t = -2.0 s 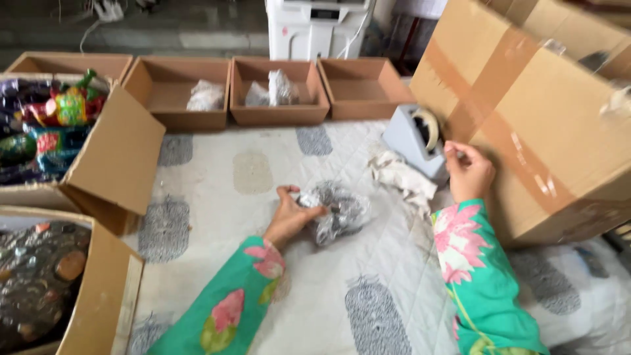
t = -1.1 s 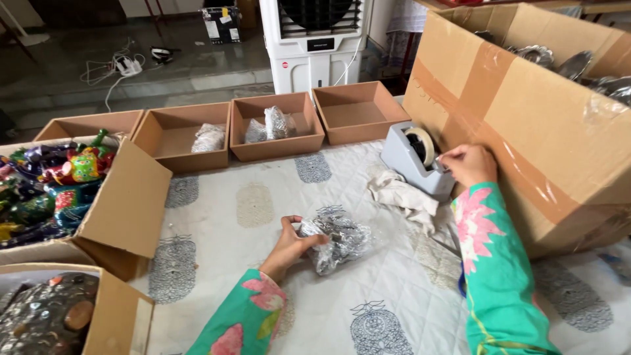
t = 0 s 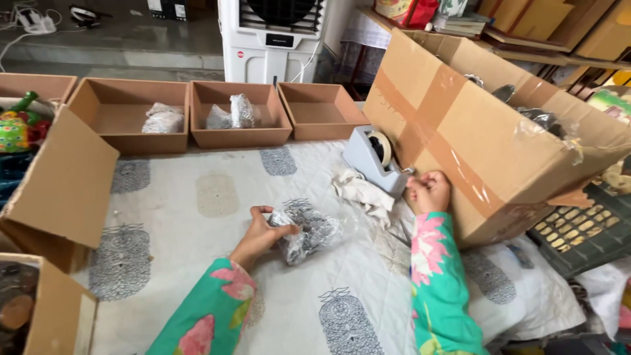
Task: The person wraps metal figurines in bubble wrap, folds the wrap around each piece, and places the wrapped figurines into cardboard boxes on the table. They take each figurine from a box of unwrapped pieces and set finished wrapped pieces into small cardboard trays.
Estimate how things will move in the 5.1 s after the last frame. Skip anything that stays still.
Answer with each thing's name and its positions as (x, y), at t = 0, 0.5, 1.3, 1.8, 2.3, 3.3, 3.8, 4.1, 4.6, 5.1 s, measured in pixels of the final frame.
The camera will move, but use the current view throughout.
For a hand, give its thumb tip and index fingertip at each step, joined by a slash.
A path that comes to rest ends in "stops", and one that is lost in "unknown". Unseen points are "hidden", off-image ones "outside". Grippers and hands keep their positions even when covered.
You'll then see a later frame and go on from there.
bubble-wrapped silver figurine: (309, 232) (308, 227) (302, 229) (302, 230) (301, 231) (304, 229) (306, 230) (301, 210) (311, 211) (309, 219)
strip of clear tape: (409, 177) (376, 190) (305, 220) (306, 221) (307, 223) hidden hidden hidden hidden hidden
left hand: (297, 230)/(270, 210) (295, 226)/(268, 208) (300, 226)/(276, 207) (301, 227)/(277, 208) (303, 227)/(276, 207) (300, 230)/(274, 208) (299, 229)/(273, 207) (289, 218)/(266, 200) (303, 228)/(297, 199) (301, 205)/(301, 206)
right hand: (415, 178)/(426, 176) (417, 186)/(422, 180) (309, 221)/(319, 213) (311, 223)/(321, 213) (308, 224)/(320, 216) (309, 225)/(317, 194) (315, 217)/(320, 193) (350, 185)/(344, 180) (324, 204)/(321, 196) (319, 228)/(330, 190)

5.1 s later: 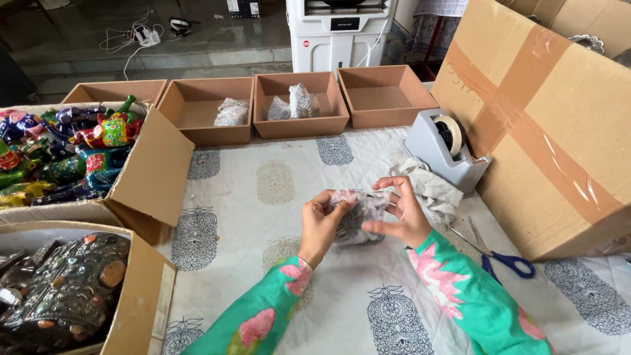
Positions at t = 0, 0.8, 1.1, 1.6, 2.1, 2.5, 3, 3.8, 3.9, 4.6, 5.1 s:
left hand: (351, 201)/(351, 201) (355, 204)/(356, 193) (346, 221)/(364, 195) (362, 228)/(362, 209) (355, 224)/(359, 206) (366, 219)/(359, 211) stops
right hand: (369, 226)/(382, 186) (365, 214)/(363, 207) (370, 215)/(376, 198) (373, 212)/(370, 206) (371, 213)/(368, 202) (372, 214)/(374, 209) (372, 214)/(371, 188) (463, 155)/(467, 156) (477, 154)/(485, 154) (467, 157)/(479, 157) (470, 150)/(477, 151)

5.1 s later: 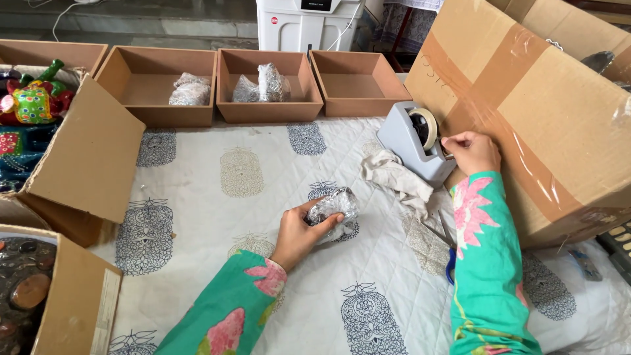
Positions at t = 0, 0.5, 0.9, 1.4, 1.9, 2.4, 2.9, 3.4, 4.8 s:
strip of clear tape: (441, 142) (446, 153) (456, 162) (415, 182) (357, 210) (347, 215) (347, 212) hidden hidden
right hand: (444, 143)/(451, 145) (452, 150)/(464, 135) (458, 164)/(473, 160) (452, 173)/(465, 168) (361, 212)/(374, 206) (348, 218)/(361, 217) (347, 211)/(364, 212) (355, 205)/(360, 188) (344, 205)/(339, 192)

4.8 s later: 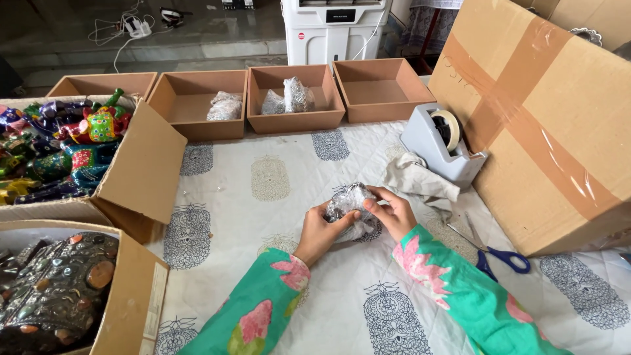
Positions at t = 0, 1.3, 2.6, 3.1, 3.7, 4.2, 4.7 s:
bubble-wrapped silver figurine: (353, 211) (347, 206) (351, 206) (260, 101) (267, 99) stops
left hand: (357, 216)/(354, 210) (326, 209)/(319, 170) (340, 203)/(341, 199) (267, 99)/(254, 102) (262, 85)/(249, 97) (293, 103)/(275, 80) (300, 100)/(276, 80)

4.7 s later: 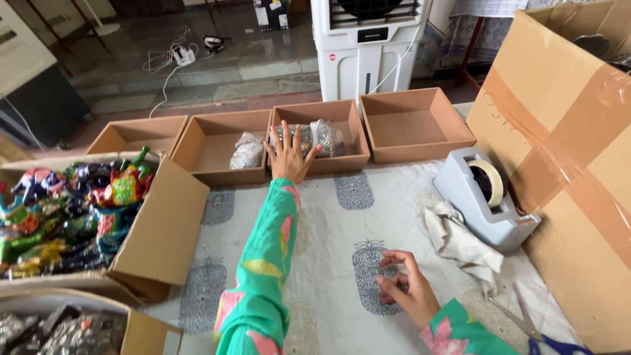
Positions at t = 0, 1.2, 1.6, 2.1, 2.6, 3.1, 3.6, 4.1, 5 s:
off-white cloth rag: (461, 243) (434, 236) (425, 253) (409, 275) (403, 276) (373, 314) (409, 342) stops
left hand: (319, 149)/(295, 127) (195, 240)/(187, 227) (291, 275)/(279, 263) (202, 221)/(202, 215) (212, 240)/(216, 229) (282, 245)/(278, 225) (377, 290)/(365, 247) (351, 262)/(350, 249) (373, 285)/(363, 269)
right hand: (379, 280)/(385, 258) (429, 262)/(432, 243) (440, 271)/(437, 243) (424, 274)/(422, 263) (416, 277)/(415, 264) (388, 295)/(390, 274) (394, 297)/(392, 286) (502, 252)/(508, 245) outside

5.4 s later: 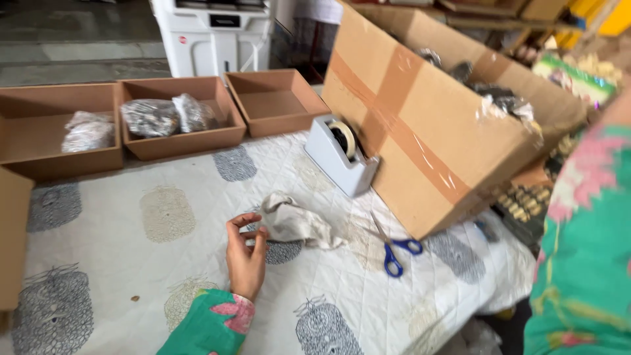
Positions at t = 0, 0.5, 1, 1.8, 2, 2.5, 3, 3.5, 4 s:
off-white cloth rag: (298, 222) (259, 233) (248, 244) (232, 263) (230, 264) (252, 261) (274, 228) (221, 245) (200, 266)
dark metal animal figurine: hidden hidden hidden outside hidden (156, 261) (244, 232) (223, 229) (227, 240)
left hand: (263, 228)/(251, 217) (254, 224)/(246, 215) (290, 203)/(296, 190) unknown
right hand: (571, 76)/(584, 53) (282, 217)/(268, 213) (250, 213)/(242, 207) (258, 245)/(248, 227) (257, 244)/(247, 227) (272, 235)/(256, 231) (280, 212)/(274, 194) (254, 230)/(228, 221) (248, 240)/(224, 235)

